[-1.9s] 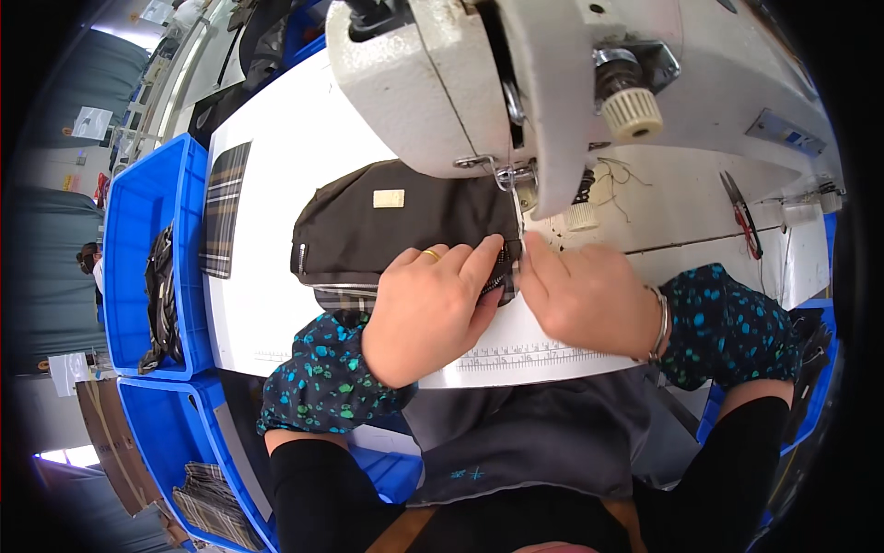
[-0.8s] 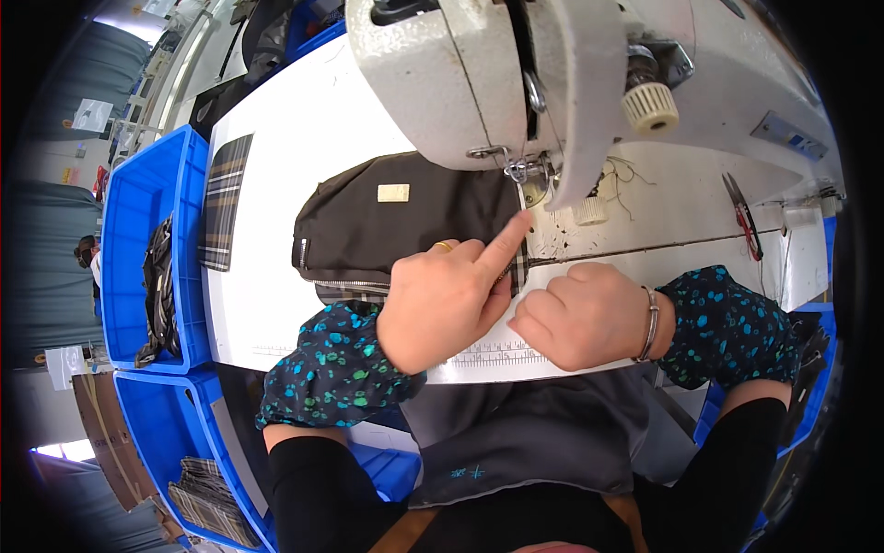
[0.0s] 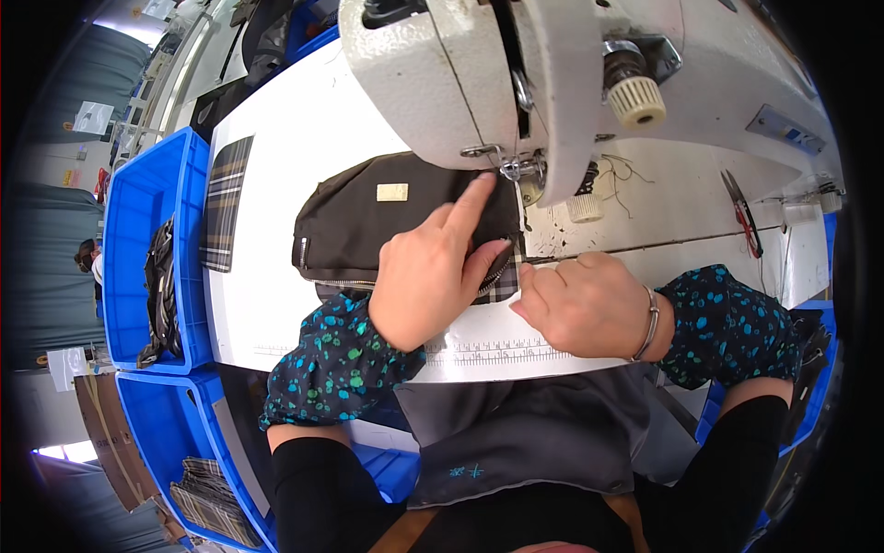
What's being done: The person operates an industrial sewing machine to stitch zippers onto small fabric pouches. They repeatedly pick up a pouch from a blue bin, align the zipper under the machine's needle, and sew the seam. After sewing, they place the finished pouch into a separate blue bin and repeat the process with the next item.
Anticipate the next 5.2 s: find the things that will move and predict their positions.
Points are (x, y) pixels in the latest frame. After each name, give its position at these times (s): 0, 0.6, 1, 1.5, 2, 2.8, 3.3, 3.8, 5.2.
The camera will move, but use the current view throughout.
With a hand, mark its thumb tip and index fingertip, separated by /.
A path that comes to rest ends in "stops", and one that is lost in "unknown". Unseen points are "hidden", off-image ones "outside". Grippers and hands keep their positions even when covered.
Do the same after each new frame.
dark brown zippered pouch with plaid panel: (409, 229) (405, 228) (407, 233) (410, 233) (395, 198) (389, 195) (388, 196) (391, 202) (427, 275)
left hand: (496, 245)/(487, 211) (489, 286)/(495, 214) (498, 276)/(512, 243) (502, 272)/(517, 245) (499, 213)/(512, 188) (480, 244)/(501, 221) (479, 255)/(506, 223) (483, 240)/(503, 212) (478, 214)/(458, 208)
right hand: (536, 301)/(547, 297) (524, 306)/(532, 289) (535, 316)/(528, 288) (537, 317)/(528, 287) (530, 271)/(527, 247) (529, 279)/(525, 257) (529, 286)/(522, 264) (528, 274)/(519, 249) (533, 251)/(540, 245)

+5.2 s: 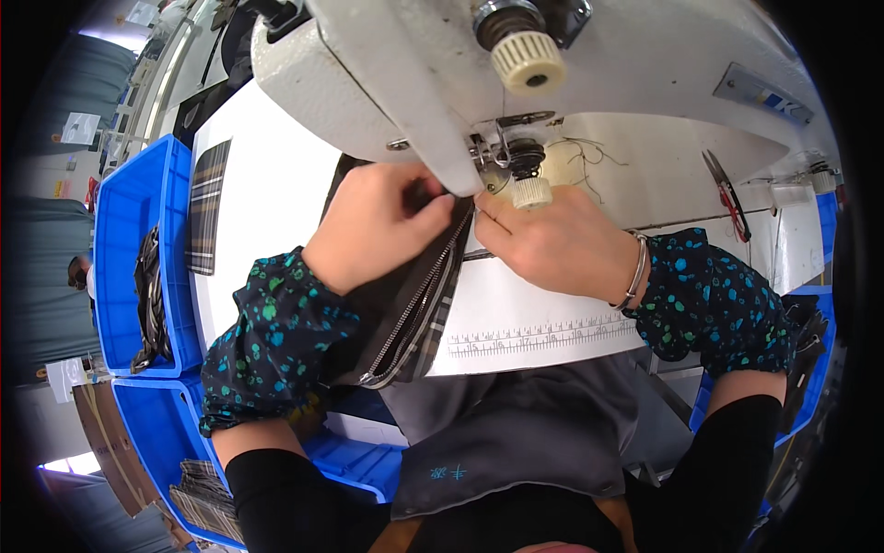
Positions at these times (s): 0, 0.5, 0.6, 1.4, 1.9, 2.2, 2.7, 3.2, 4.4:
dark brown zippered pouch with plaid panel: (396, 270) (400, 283) (404, 282) (411, 286) (411, 277) (408, 280) (407, 264) (402, 234) (402, 211)
left hand: (446, 206)/(426, 201) (439, 223)/(411, 222) (433, 233)/(408, 224) (452, 254)/(486, 223) (470, 276)/(477, 247) (473, 286)/(480, 257) (476, 263)/(483, 240) (459, 220)/(462, 193) (463, 280)/(491, 232)
right hand: (502, 241)/(509, 234) (493, 246)/(482, 228) (499, 273)/(495, 263) (510, 314)/(511, 294) (515, 329)/(511, 301) (510, 337)/(506, 310) (512, 316)/(509, 291) (504, 269)/(498, 244) (515, 282)/(510, 270)

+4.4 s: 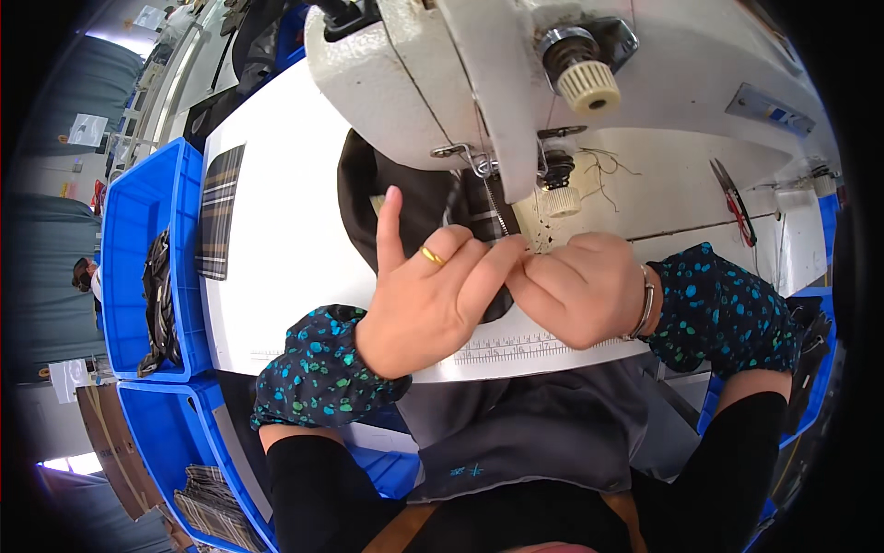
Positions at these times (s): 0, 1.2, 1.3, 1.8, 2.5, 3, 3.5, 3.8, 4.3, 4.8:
dark brown zippered pouch with plaid panel: (425, 218) (427, 231) (428, 231) (417, 174) (411, 171) (413, 172) (403, 188) (391, 206) (388, 210) (388, 225)
left hand: (484, 287)/(513, 239) (494, 306)/(505, 291) (493, 304)/(505, 288) (475, 234)/(492, 220) (460, 237)/(488, 212) (467, 238)/(494, 217) (475, 237)/(486, 200) (482, 245)/(484, 204) (463, 228)/(479, 201) (470, 231)/(483, 204)
right hand: (535, 289)/(531, 277) (531, 349)/(526, 320) (531, 346)/(527, 317) (519, 280)/(507, 247) (521, 278)/(503, 250) (520, 277)/(504, 251) (514, 252)/(515, 241) (517, 244)/(520, 237) (507, 271)/(502, 254) (503, 260)/(497, 240)

